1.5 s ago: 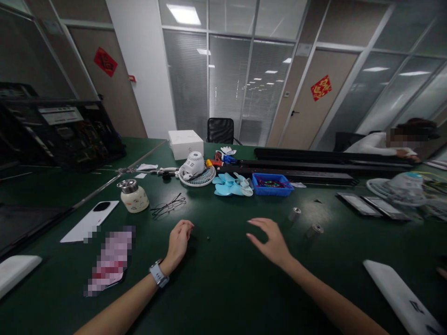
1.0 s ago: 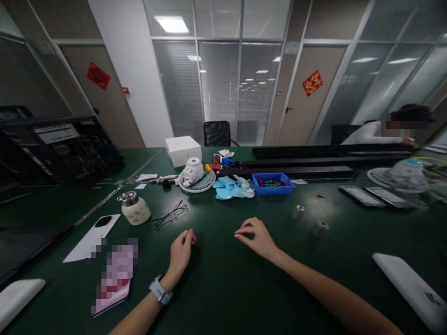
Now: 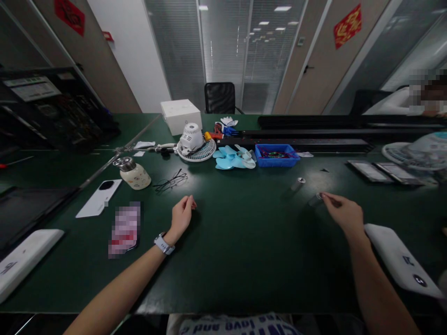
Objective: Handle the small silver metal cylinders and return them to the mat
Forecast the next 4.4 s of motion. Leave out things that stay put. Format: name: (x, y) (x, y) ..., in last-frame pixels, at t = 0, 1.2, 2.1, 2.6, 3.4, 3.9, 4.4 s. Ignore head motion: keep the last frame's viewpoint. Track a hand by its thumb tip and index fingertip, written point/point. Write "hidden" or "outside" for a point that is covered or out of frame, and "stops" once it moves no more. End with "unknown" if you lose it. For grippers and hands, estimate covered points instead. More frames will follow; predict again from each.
small silver metal cylinder: (298, 184) (228, 204) (245, 195) (309, 182) (322, 180) stops
tiny dark screw: hidden hidden hidden hidden (198, 203) (325, 171) (325, 174)
left hand: (193, 196)/(195, 206) (224, 202)/(228, 200) (209, 206)/(210, 205) (210, 207)/(210, 203) (189, 190)/(194, 194) (182, 189)/(190, 194) (184, 189)/(190, 196)
right hand: (323, 196)/(322, 195) (222, 207)/(221, 193) (243, 199)/(241, 193) (303, 164)/(307, 166) (200, 204)/(200, 201) (326, 169)/(328, 170) (326, 172)/(329, 174)

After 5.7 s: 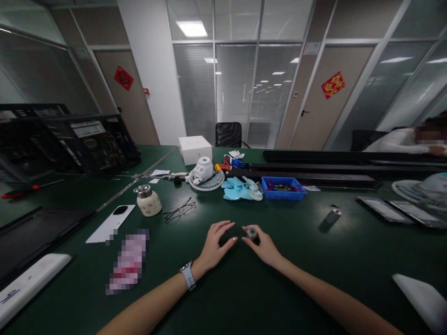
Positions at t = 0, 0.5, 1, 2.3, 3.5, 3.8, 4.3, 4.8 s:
small silver metal cylinder: (332, 217) (332, 217) (332, 217) (332, 217) (332, 217) (332, 217) (331, 216) (262, 225)
small silver metal cylinder: (251, 234) (234, 245) (230, 242) (339, 234) stops
tiny dark screw: hidden hidden hidden (211, 238) (344, 227) (343, 227) hidden hidden
left hand: (232, 238)/(233, 225) (232, 239)/(233, 236) (219, 230)/(220, 231) (195, 224)/(196, 234) (203, 225)/(202, 237) (203, 226)/(202, 237) (204, 226)/(202, 238) (216, 231)/(217, 233)
right hand: (247, 239)/(245, 231) (226, 249)/(223, 239) (222, 251)/(222, 239) (228, 243)/(224, 227) (345, 227)/(346, 228) (345, 228)/(343, 229) (332, 215)/(339, 211) (257, 230)/(258, 225)

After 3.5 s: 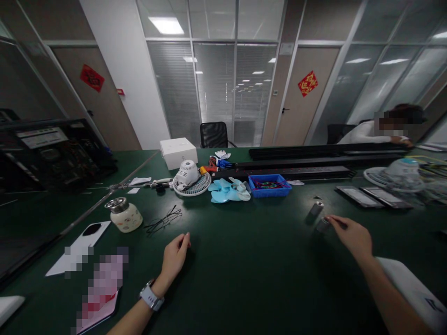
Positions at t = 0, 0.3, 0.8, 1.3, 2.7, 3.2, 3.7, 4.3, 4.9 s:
small silver metal cylinder: (316, 209) (316, 209) (315, 208) (250, 227) (307, 210) (312, 210) stops
tiny dark screw: hidden hidden hidden hidden hidden (205, 248) (249, 213) (316, 200) (316, 200)
left hand: (190, 234)/(189, 247) (189, 235)/(189, 248) (191, 235)/(189, 248) (203, 240)/(205, 241) (209, 250)/(210, 243) (189, 236)/(195, 232) (189, 240)/(196, 244) (189, 243)/(190, 254) (190, 242)/(187, 253)
right hand: (328, 217)/(329, 218) (328, 218)/(326, 219) (316, 207)/(322, 202) (246, 232)/(247, 226) (304, 207)/(307, 207) (219, 247)/(217, 233) (254, 215)/(253, 212) (318, 201)/(319, 202) (321, 203)/(323, 204)

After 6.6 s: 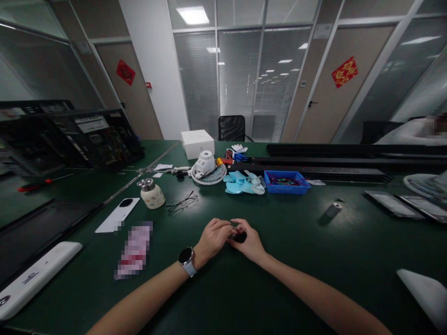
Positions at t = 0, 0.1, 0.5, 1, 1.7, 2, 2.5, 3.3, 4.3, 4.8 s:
small silver metal cylinder: (332, 210) (332, 210) (332, 210) (332, 210) (332, 210) (332, 210) (332, 210) (332, 210) (229, 231) (227, 233)
small silver metal cylinder: (237, 234) (237, 233) (237, 230) (340, 223) (335, 224) stops
tiny dark screw: hidden hidden hidden hidden (221, 231) (317, 207) (338, 216) hidden hidden hidden
left hand: (231, 232)/(233, 232) (229, 230)/(230, 230) (219, 233)/(219, 231) (221, 235)/(222, 230) (198, 222)/(199, 231) (199, 223)/(198, 232) (200, 223)/(198, 232) (200, 223)/(199, 232) (225, 233)/(230, 226) (223, 226)/(225, 227)
right hand: (229, 241)/(232, 221) (229, 241)/(232, 222) (236, 239)/(235, 225) (330, 222)/(338, 215) (226, 229)/(225, 227) (315, 210)/(312, 207) (342, 218)/(339, 215) unknown

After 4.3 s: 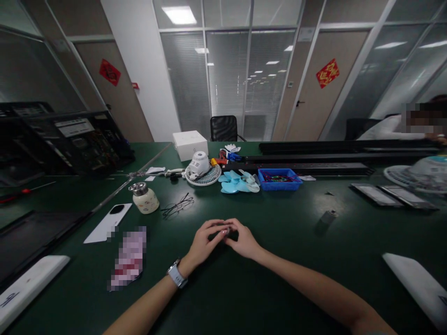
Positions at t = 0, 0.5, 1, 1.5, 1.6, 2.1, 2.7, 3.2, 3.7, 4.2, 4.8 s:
small silver metal cylinder: (228, 231) (226, 233) (259, 216) (313, 207) (317, 204) stops
small silver metal cylinder: (327, 220) (327, 220) (327, 220) (327, 220) (327, 220) (327, 220) (327, 220) (327, 220) (280, 226) (229, 234) (230, 240)
tiny dark screw: hidden hidden hidden hidden hidden (225, 225) (321, 196) (320, 198) hidden hidden hidden
left hand: (223, 233)/(228, 226) (221, 227)/(223, 228) (215, 233)/(216, 231) (214, 230)/(216, 228) (211, 225)/(213, 227) (197, 221)/(199, 230) (198, 219)/(201, 228) (197, 220)/(203, 223) (201, 222)/(205, 224) (219, 235)/(223, 230) (220, 234)/(223, 233)
right hand: (223, 240)/(223, 225) (222, 242)/(224, 226) (256, 223)/(255, 214) (302, 200)/(302, 192) (273, 203)/(272, 195) (230, 223)/(229, 221) (321, 197)/(323, 198) (321, 198)/(322, 197) unknown

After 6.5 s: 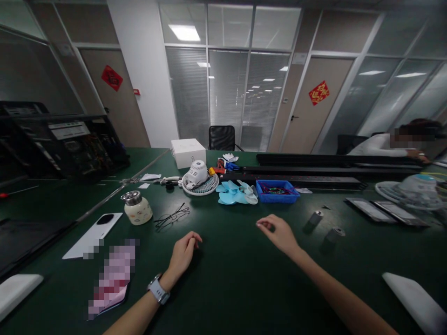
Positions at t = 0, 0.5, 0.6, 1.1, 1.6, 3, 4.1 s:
small silver metal cylinder: (316, 219) (316, 219) (316, 219) (316, 219) (316, 219) (229, 253) (305, 216)
tiny dark screw: (257, 224) (339, 229) (338, 229) (337, 229) (338, 229) hidden hidden
left hand: (194, 238)/(201, 242) (196, 238)/(201, 243) (195, 238)/(201, 243) (196, 238)/(202, 243) (196, 239)/(202, 244) (223, 261)/(228, 255) (198, 235)/(202, 235)
right hand: (260, 226)/(258, 225) (340, 230)/(341, 232) (341, 229)/(341, 231) (340, 230)/(342, 231) (340, 230)/(343, 231) (221, 269)/(218, 242) (306, 217)/(306, 213)

